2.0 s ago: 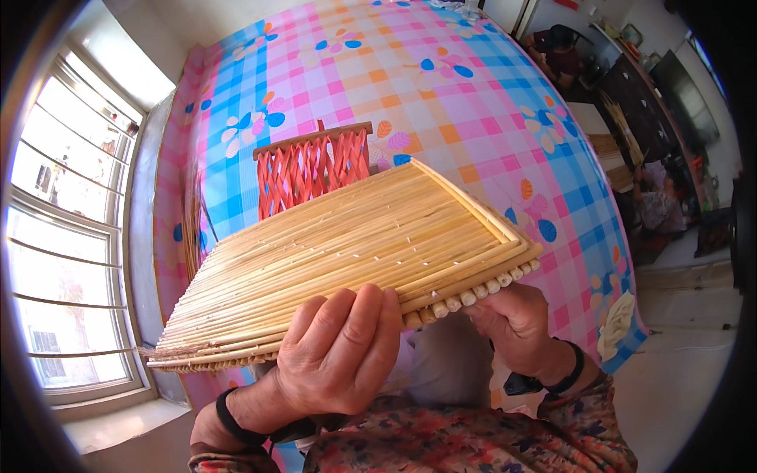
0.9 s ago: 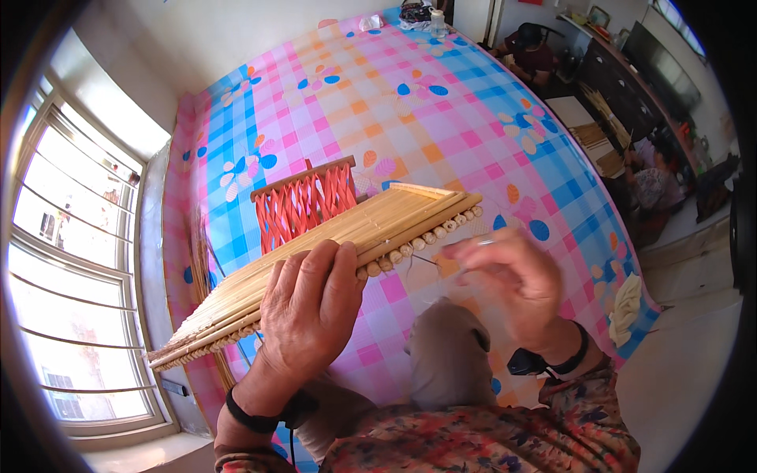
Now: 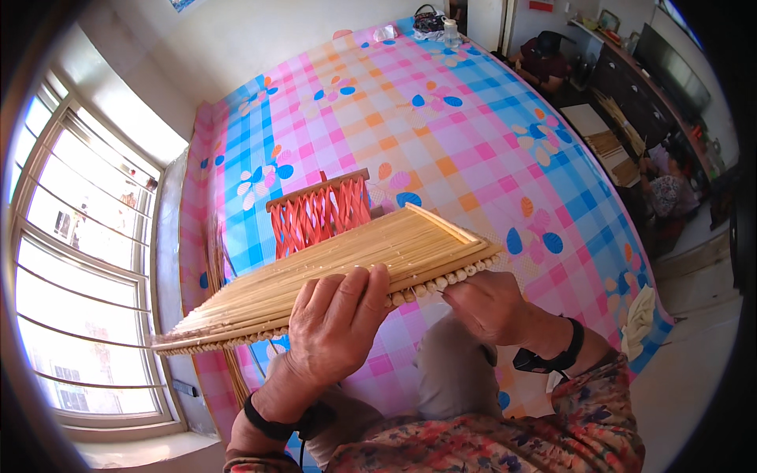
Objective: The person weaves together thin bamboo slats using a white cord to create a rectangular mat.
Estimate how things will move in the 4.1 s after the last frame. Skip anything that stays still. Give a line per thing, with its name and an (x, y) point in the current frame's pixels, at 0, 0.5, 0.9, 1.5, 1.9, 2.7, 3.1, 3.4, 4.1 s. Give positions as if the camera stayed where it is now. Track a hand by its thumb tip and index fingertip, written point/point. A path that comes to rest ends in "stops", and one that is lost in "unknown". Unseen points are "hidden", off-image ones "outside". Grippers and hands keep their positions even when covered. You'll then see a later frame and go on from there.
bamboo slat mat: (334, 267) (337, 275) (328, 268) (335, 265) (340, 275) (335, 265) (343, 274) (344, 281) (339, 272)
metal needle threaded with white cord: (439, 286) (454, 301) (436, 285) hidden hidden (426, 286) hidden hidden hidden
left hand: (379, 301)/(380, 263) (388, 306)/(394, 275) (372, 294)/(373, 259) (367, 304)/(364, 267) (390, 319)/(394, 288) (368, 300)/(371, 264) (380, 314)/(377, 281) (385, 317)/(386, 288) (370, 307)/(373, 274)
right hand: (450, 300)/(447, 292) (455, 309)/(458, 303) (443, 302)/(440, 279) (433, 297)/(430, 286) (450, 315)/(453, 307) (430, 298)/(427, 285) (446, 306)/(439, 297) (454, 311)/(453, 304) (451, 300)/(455, 297)

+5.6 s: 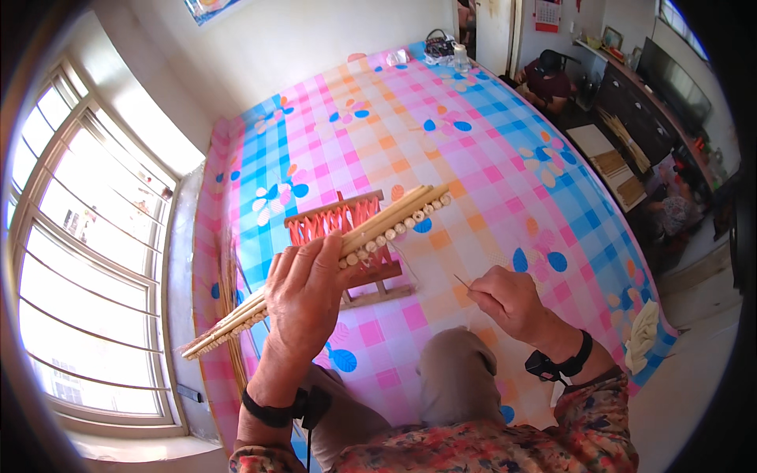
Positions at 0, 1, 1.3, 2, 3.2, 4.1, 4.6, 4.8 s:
bamboo slat mat: (325, 258) (338, 210) (341, 210) (342, 214) (338, 219) (369, 275) stops
left hand: (345, 268)/(333, 230) (345, 207)/(342, 176) (346, 207)/(342, 176) (347, 213)/(342, 183) (353, 228)/(349, 196) (398, 321)/(394, 277) (403, 320)/(395, 285) (403, 326)/(394, 293)
right hand: (470, 296)/(472, 291) (419, 222)/(407, 196) (419, 223)/(409, 197) (421, 227)/(410, 203) (429, 241)/(416, 217) (465, 315)/(455, 297) stops

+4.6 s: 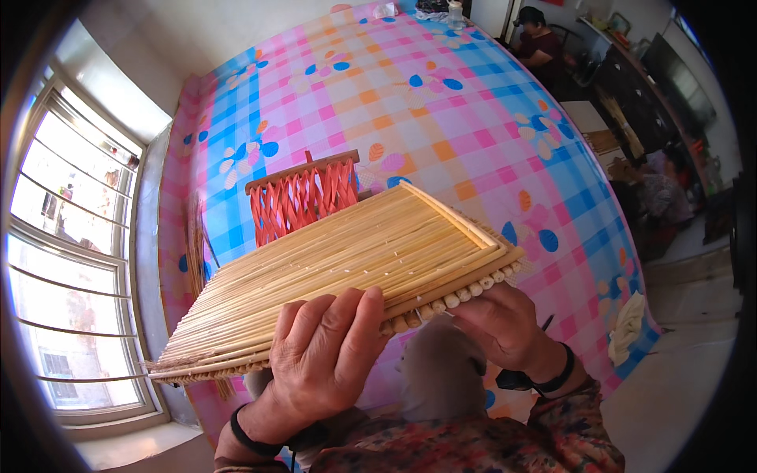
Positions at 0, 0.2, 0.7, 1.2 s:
bamboo slat mat: (338, 272) (338, 275) (349, 279) (358, 296)
left hand: (378, 328)/(369, 289) (379, 336)/(367, 300) (379, 337)/(386, 317) (394, 367)/(399, 353)
right hand: (449, 322)/(444, 302) (449, 324)/(440, 307) (453, 333)/(450, 320) (457, 360)/(457, 350)

